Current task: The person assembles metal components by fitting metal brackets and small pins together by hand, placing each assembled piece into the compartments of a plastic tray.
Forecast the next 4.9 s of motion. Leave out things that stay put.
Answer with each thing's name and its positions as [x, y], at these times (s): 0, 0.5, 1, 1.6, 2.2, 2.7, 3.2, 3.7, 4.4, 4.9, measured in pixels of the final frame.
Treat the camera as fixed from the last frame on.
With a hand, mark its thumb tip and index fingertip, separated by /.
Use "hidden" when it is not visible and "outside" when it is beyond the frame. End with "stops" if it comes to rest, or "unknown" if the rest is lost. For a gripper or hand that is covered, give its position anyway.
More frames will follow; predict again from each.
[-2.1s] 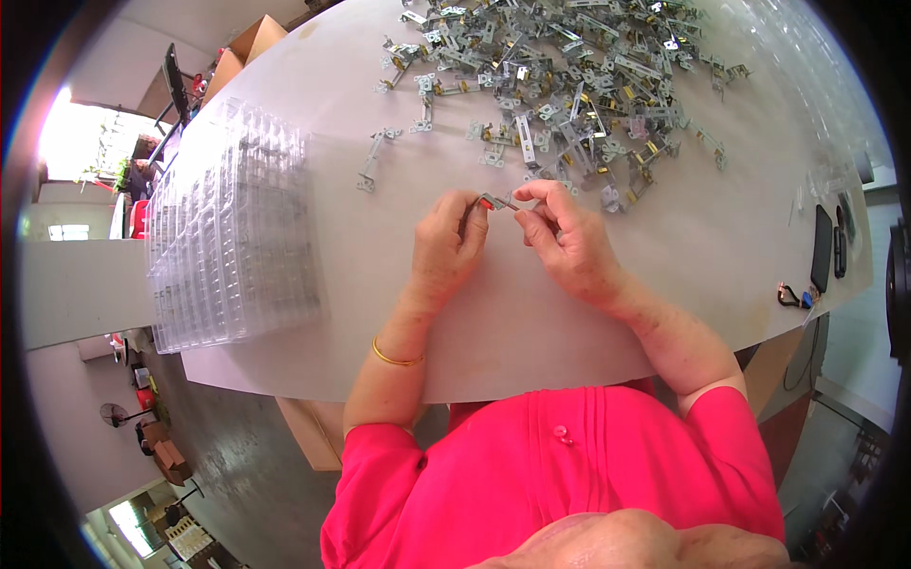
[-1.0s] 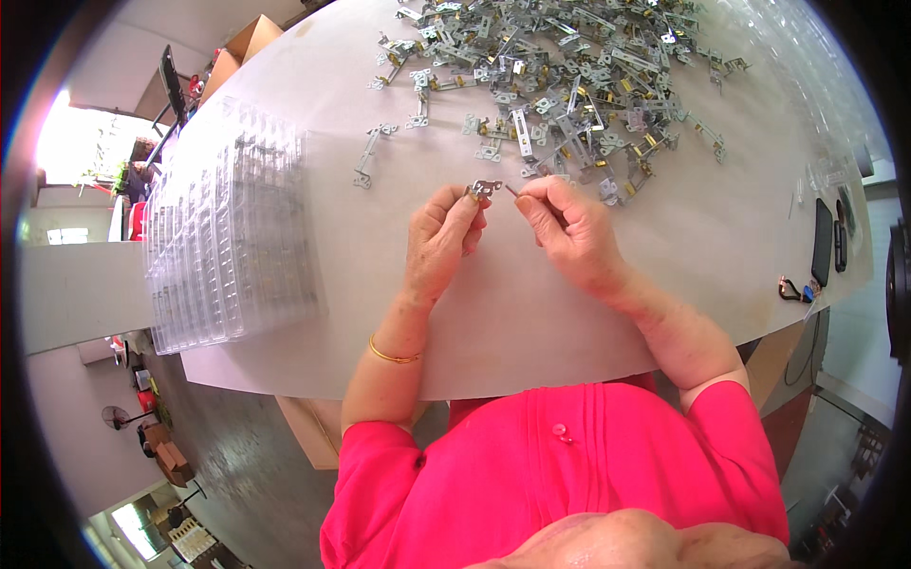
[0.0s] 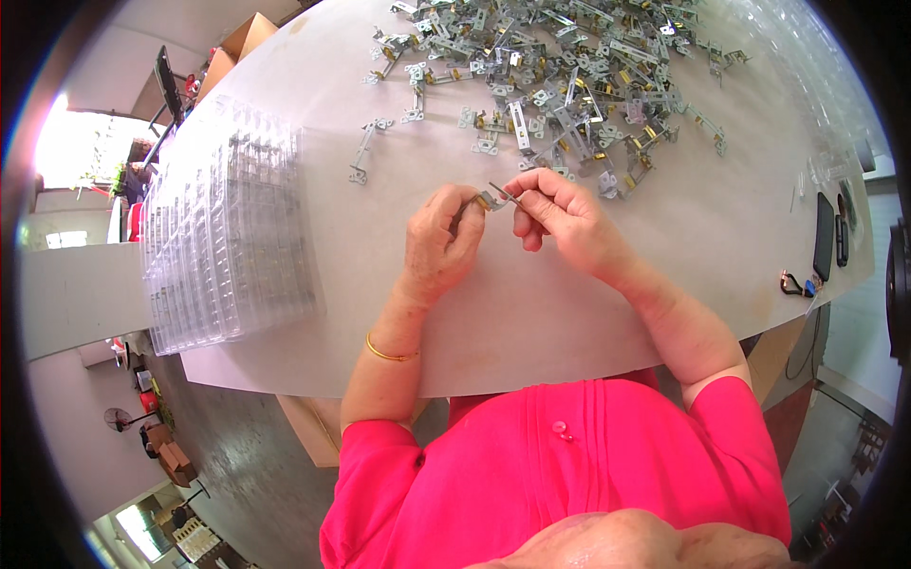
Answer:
silver metal bracket with brass fittings: [487, 202] [513, 228] [497, 208] [497, 191] [475, 205] [483, 201] [487, 207] [479, 208] [500, 209] [504, 227]
thin dark metal pin tool: [505, 193] hidden hidden hidden [510, 194] [509, 194] [506, 200] [519, 176] [506, 192] [511, 193]
left hand: [474, 203]/[476, 203] [497, 228]/[499, 226] [489, 207]/[496, 218] [473, 199]/[491, 164] [471, 192]/[491, 210] [485, 199]/[495, 222] [498, 211]/[489, 221] [478, 195]/[488, 220] [500, 213]/[500, 227] [515, 233]/[505, 232]
right hand: [526, 192]/[507, 196] [517, 212]/[517, 216] [520, 213]/[523, 206] [556, 161]/[543, 162] [523, 201]/[519, 200] [519, 203]/[516, 197] [519, 209]/[514, 193] [529, 191]/[532, 185] [525, 199]/[520, 192] [514, 203]/[513, 197]

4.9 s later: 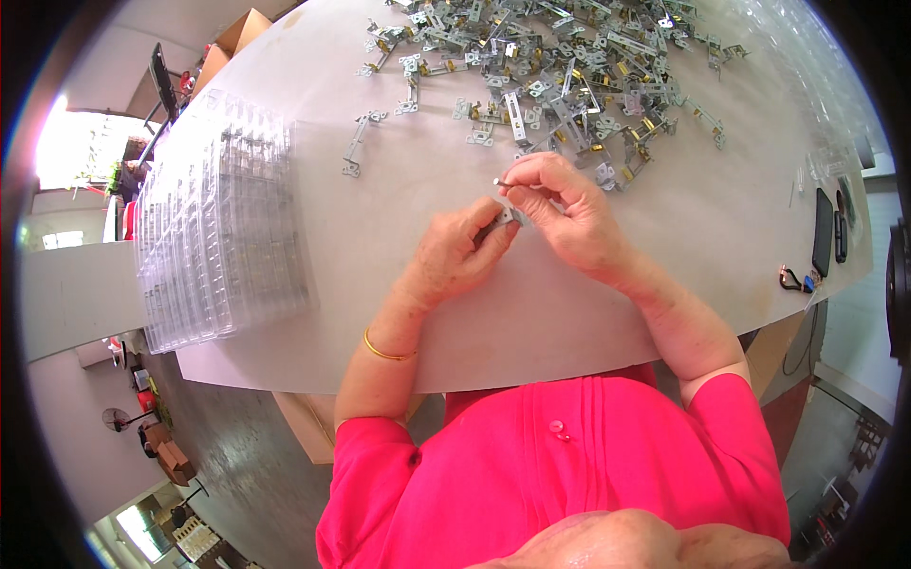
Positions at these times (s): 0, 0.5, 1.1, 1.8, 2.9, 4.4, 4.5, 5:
silver metal bracket with brass fittings: [498, 220] [496, 202] [491, 174] [481, 175] [448, 190] stops
thin dark metal pin tool: [505, 185] [515, 169] [502, 187] [504, 192] [507, 177] [496, 200] stops
left hand: [509, 226]/[500, 225] [494, 219]/[500, 194] [493, 209]/[486, 168] [481, 203]/[480, 181] [449, 209]/[432, 234] [310, 532]/[354, 522] [354, 555]/[416, 548] outside/[390, 536]
right hand: [508, 195]/[507, 189] [525, 178]/[521, 180] [517, 195]/[518, 190] [518, 202]/[523, 201] [517, 186]/[519, 193] [506, 206]/[506, 214] stops

